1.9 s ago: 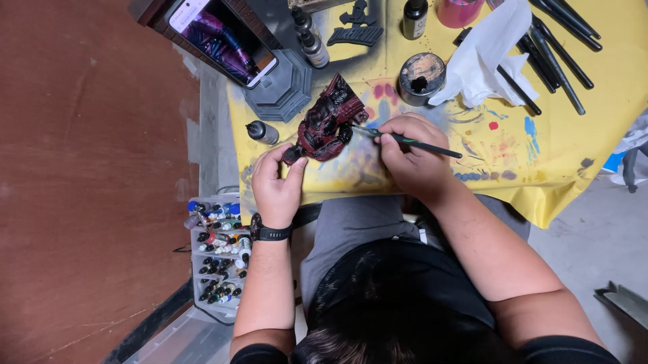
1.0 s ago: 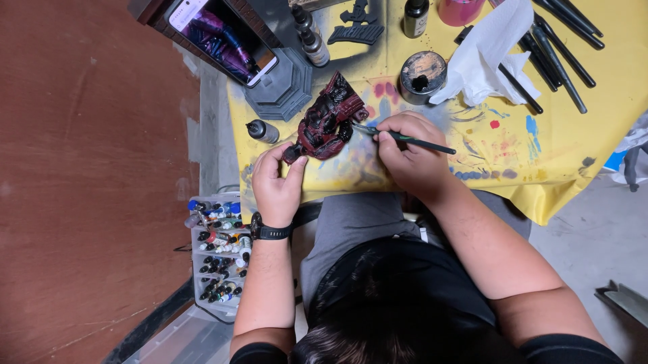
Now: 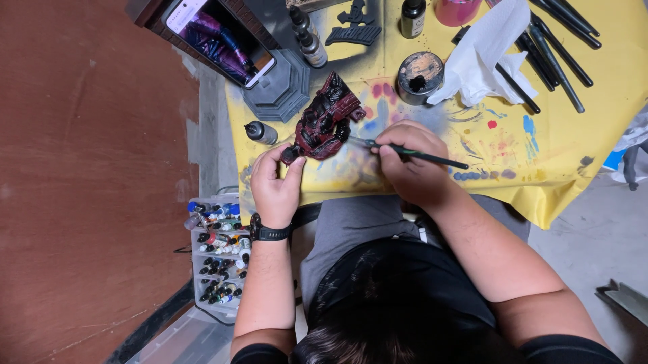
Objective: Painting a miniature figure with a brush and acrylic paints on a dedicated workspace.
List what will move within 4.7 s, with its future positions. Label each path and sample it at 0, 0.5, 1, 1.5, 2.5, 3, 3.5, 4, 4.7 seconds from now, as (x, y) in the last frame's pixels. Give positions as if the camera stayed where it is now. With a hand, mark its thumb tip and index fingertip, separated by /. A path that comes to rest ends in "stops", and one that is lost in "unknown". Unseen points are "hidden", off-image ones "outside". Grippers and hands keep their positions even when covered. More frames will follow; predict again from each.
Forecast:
dark green paintbrush: (407, 152) (406, 150) (417, 150) (419, 158) (407, 157) (404, 164) (412, 159) (409, 157) (400, 161)
left hand: (301, 158)/(289, 146) (301, 158)/(289, 145) (295, 159)/(287, 148) (288, 165)/(289, 158) stops
right hand: (382, 140)/(376, 142) (384, 137)/(377, 140) (394, 137)/(387, 142) (397, 145)/(388, 150) (383, 146)/(373, 146) (377, 153)/(370, 155) (389, 145)/(381, 146) (385, 142)/(377, 146) (379, 151)/(371, 147)

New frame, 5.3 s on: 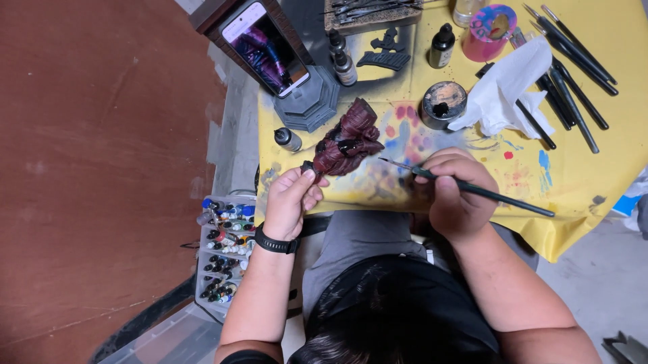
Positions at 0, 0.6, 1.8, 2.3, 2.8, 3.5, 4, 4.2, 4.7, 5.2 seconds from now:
dark red miniature figure: (345, 142) (350, 145) (351, 145) (351, 146) (352, 152) (344, 153) (339, 153) stops
dark green paintbrush: (461, 185) (429, 175) (429, 178) (439, 174) (474, 170) (473, 159) (466, 155) (467, 156) (448, 155) (424, 150)
small gray paint dropper bottle with black cap: (288, 140) (288, 140) (288, 140) (288, 140) (288, 140) (288, 140) (288, 140) (288, 140) (286, 139) (310, 135)
left hand: (312, 173)/(317, 173) (317, 175)/(322, 176) (319, 176)/(322, 176) (318, 176)/(323, 176) (319, 179)/(326, 183) (315, 172)/(320, 182) (312, 173)/(312, 172) (303, 171)/(303, 172) (293, 147)/(280, 134) (305, 141)/(303, 122)
right hand: (440, 172)/(431, 172) (404, 158)/(401, 163) (401, 160)/(399, 167) (412, 154)/(408, 162) (460, 156)/(447, 159) (464, 148)/(451, 153) (459, 143)/(447, 148) (460, 143)/(448, 149) (436, 150)/(437, 147) (402, 144)/(399, 143)

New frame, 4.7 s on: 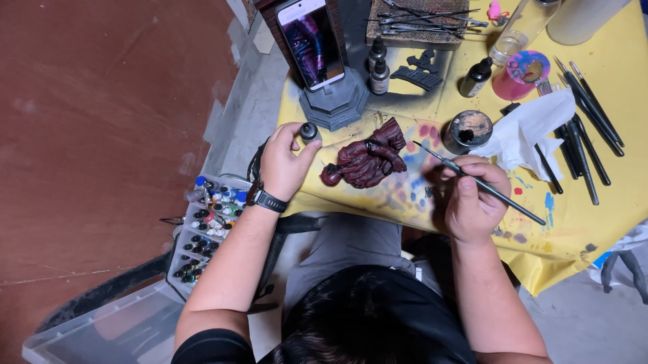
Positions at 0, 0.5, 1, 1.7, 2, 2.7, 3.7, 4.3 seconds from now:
dark green paintbrush: (476, 181) (455, 172) (456, 172) (447, 172) (448, 172) (441, 169) (444, 172) (446, 173)
small gray paint dropper bottle with black cap: (309, 133) (341, 135) (355, 132) (362, 137) (363, 138) (332, 134) (329, 155) (330, 155)
left hand: (317, 143)/(306, 128) (340, 140)/(342, 120) (351, 127)/(360, 120) (356, 126)/(361, 124) (357, 126)/(362, 123) (336, 140)/(331, 117) (339, 161)/(329, 139) (340, 161)/(330, 140)
right hand: (465, 174)/(465, 171) (436, 161)/(431, 160) (436, 161)/(432, 160) (427, 163)/(423, 160) (428, 161)/(423, 160) (423, 160)/(418, 159) (425, 162)/(420, 162) (429, 162)/(424, 161)

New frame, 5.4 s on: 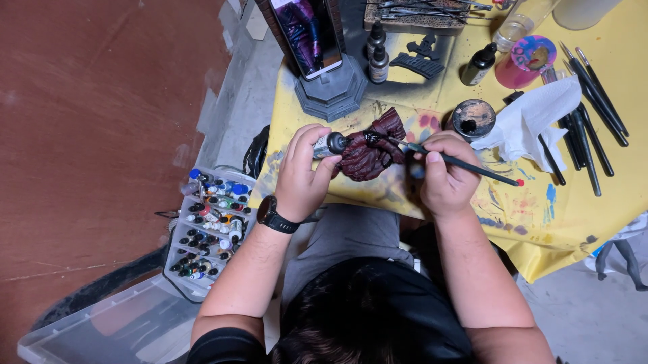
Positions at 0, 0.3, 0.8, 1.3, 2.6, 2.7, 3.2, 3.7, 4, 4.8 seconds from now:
small gray paint dropper bottle with black cap: (326, 146) (339, 138) (370, 133) (376, 134) (308, 129) stops
left hand: (337, 152)/(326, 129) (342, 144)/(340, 121) (358, 129)/(369, 117) (364, 128)/(372, 117) (313, 139)/(312, 114) (311, 141)/(309, 118) (308, 142)/(303, 120) (333, 178)/(319, 153) (337, 179)/(323, 151) (329, 169)/(330, 165)
right hand: (432, 149)/(427, 148) (437, 151)/(431, 152) (432, 156)/(427, 154) (429, 157)/(424, 155) (424, 153)/(421, 152) (424, 151)/(420, 151) (419, 146)/(414, 147) (423, 151)/(419, 152) stops

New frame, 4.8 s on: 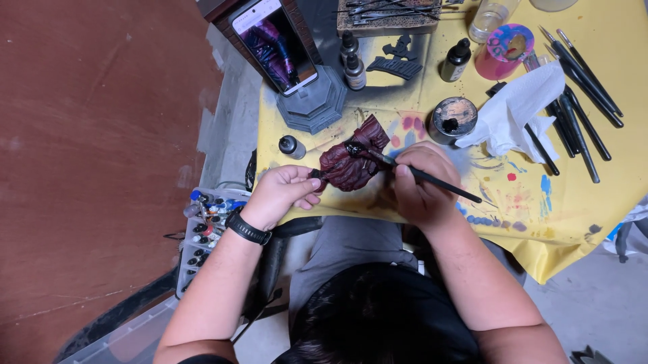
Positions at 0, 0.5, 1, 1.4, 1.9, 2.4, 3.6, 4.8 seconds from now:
dark green paintbrush: (419, 174) (428, 173) (473, 205) (464, 234) (441, 233) (446, 226) (425, 231) (437, 232)
left hand: (316, 184)/(319, 178) (326, 188)/(326, 190) (330, 197)/(332, 192) (341, 197)/(336, 180) stops
right hand: (401, 160)/(399, 162) (411, 159)/(407, 162) (449, 188)/(441, 186) (437, 219)/(434, 214) (413, 214)/(408, 209) (419, 206)/(413, 204) (402, 219)/(401, 208) (412, 216)/(410, 205)

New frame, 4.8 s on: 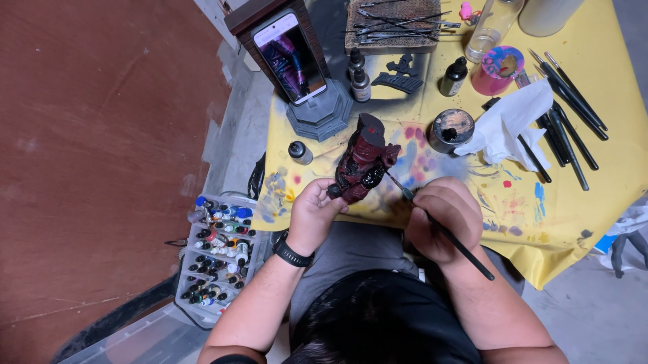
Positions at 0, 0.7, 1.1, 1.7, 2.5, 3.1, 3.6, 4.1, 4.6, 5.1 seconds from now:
dark green paintbrush: (437, 223) (448, 233) (432, 224) (428, 219) (431, 219) (438, 216) (481, 220) (471, 240) (444, 225) (486, 234)
left hand: (345, 200)/(340, 182) (349, 203)/(349, 192) (353, 202)/(353, 193) (354, 202)/(354, 193) (354, 203)/(354, 193) (354, 202)/(353, 193) (347, 199)/(340, 183) (322, 174)/(316, 155) (324, 180)/(321, 160) (312, 172)/(310, 167)
right hand: (415, 209)/(413, 200) (425, 224)/(426, 209) (412, 211)/(409, 198) (407, 207)/(406, 196) (409, 208)/(409, 195) (413, 202)/(411, 193) (463, 214)/(459, 207) (449, 226)/(450, 222) (424, 208)/(426, 202) (471, 228)/(468, 227)

